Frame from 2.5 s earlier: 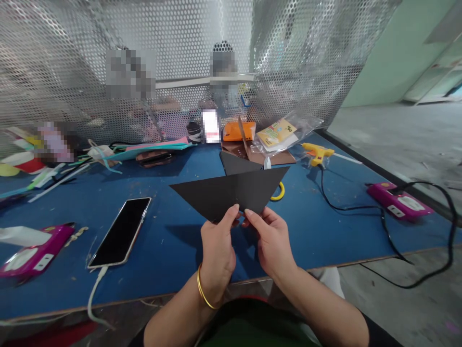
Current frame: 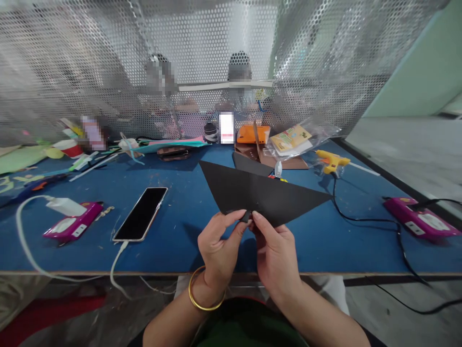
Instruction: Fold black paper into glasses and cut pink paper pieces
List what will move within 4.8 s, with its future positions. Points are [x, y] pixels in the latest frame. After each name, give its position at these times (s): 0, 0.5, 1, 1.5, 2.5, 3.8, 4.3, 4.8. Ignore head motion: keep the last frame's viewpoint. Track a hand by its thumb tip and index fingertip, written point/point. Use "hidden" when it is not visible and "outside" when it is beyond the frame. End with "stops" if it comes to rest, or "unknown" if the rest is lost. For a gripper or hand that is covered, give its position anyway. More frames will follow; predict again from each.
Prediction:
folded black paper with center notch: [256, 194] [258, 195] [240, 200] [232, 210] [225, 209] [226, 207] [225, 206] [229, 208]
left hand: [243, 220]/[244, 213] [246, 216]/[248, 216] [237, 225]/[237, 214] [225, 233]/[225, 217] [218, 226]/[221, 228] [216, 224]/[217, 230] [216, 223]/[223, 224] [217, 239]/[225, 223]
right hand: [254, 213]/[256, 213] [256, 213]/[256, 217] [246, 213]/[244, 220] [245, 240]/[247, 247] [228, 220]/[228, 224] [231, 220]/[230, 225] [231, 220]/[227, 219] [245, 209]/[237, 205]

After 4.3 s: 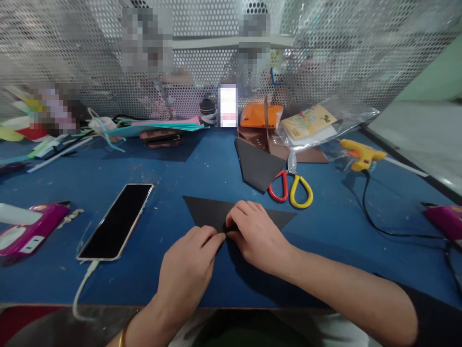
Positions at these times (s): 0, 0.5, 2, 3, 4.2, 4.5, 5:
folded black paper with center notch: [227, 212] [233, 217] stops
yellow hot glue gun: [362, 153] [362, 153] [362, 153] [362, 153] [360, 151] [398, 151] [383, 212]
left hand: [215, 240]/[224, 237] [217, 261]/[227, 237] [227, 268]/[235, 239] [241, 271]/[242, 240] [244, 274]/[248, 245] [250, 280]/[246, 244] [252, 278]/[251, 246]
right hand: [233, 231]/[229, 230] [255, 223]/[245, 217] [252, 280]/[240, 250] [257, 291]/[243, 257] [355, 149]/[351, 150] [373, 162]/[382, 167] [355, 231]/[344, 217]

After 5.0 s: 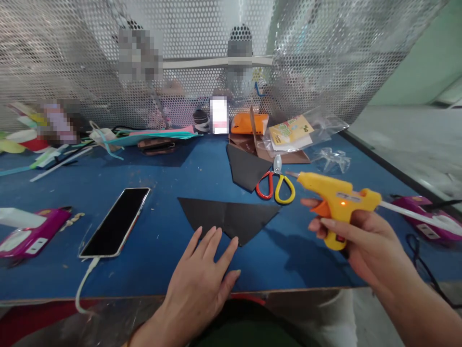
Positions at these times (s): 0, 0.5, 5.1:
yellow hot glue gun: [339, 200] [286, 223] hidden
left hand: [238, 265]/[238, 239] [236, 265]/[230, 233] [223, 245]/[231, 242]
right hand: [318, 217]/[314, 207] [273, 229]/[265, 228] unknown

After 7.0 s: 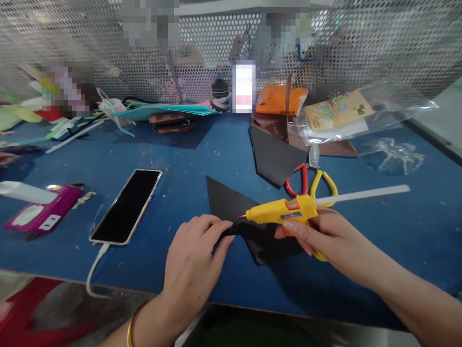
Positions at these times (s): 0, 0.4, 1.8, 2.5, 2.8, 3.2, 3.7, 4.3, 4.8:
folded black paper with center notch: [245, 214] [241, 210] [244, 216] [243, 214] [245, 213] [246, 213] [249, 211] [254, 225] [253, 222]
yellow hot glue gun: [287, 211] [279, 215] hidden hidden [285, 220] [291, 221] [294, 213] [429, 209] [458, 168]
left hand: [226, 230]/[231, 224] [224, 228]/[231, 233] [221, 237]/[230, 237] [227, 235]/[232, 235] [225, 230]/[229, 237] [222, 227]/[223, 235] [229, 238]/[238, 232] [235, 263]/[243, 235] [235, 265]/[243, 235]

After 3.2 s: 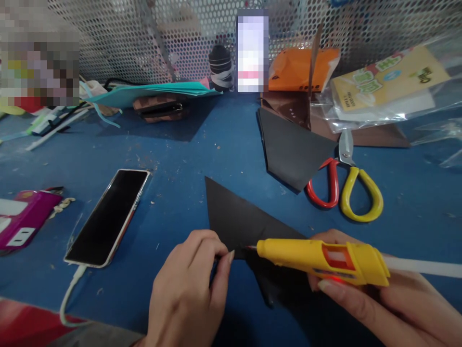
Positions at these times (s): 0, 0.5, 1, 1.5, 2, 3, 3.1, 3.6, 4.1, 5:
folded black paper with center notch: [254, 229] [258, 228] [264, 246] [261, 240] [263, 244] [264, 239] [264, 237] [263, 239] stops
yellow hot glue gun: [326, 260] [329, 248] outside outside outside outside stops
left hand: [223, 250]/[224, 262] [231, 273]/[244, 259] [240, 309]/[251, 265] [241, 306]/[251, 265] [238, 313]/[249, 272] [242, 324]/[254, 276] [235, 319]/[253, 274] [246, 319]/[253, 274] [242, 319]/[246, 280] [230, 316]/[226, 269]
right hand: [318, 280]/[306, 280] [324, 271]/[317, 289] outside outside outside [276, 331]/[253, 285] [272, 332]/[253, 285] [275, 333]/[254, 284] [276, 330]/[256, 286] outside/[259, 299]

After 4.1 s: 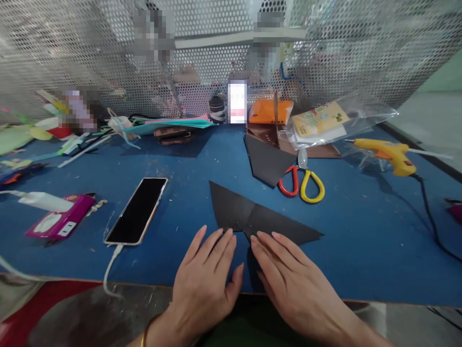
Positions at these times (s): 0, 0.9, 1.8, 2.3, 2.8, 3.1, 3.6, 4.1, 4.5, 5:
left hand: [239, 260]/[240, 237] [231, 259]/[228, 232] [231, 262]/[230, 235] [228, 259]/[229, 236] [230, 256]/[230, 232] [228, 258]/[227, 231] [224, 232]/[225, 229] [228, 233]/[229, 235] [222, 236]/[228, 237] [223, 235]/[228, 239]
right hand: [262, 273]/[247, 246] [265, 282]/[250, 253] [299, 278]/[276, 255] [273, 289]/[254, 262] [273, 281]/[253, 261] [283, 279]/[259, 261] [301, 271]/[286, 252] [275, 248]/[264, 247] [237, 230]/[232, 234] [239, 230]/[231, 236]

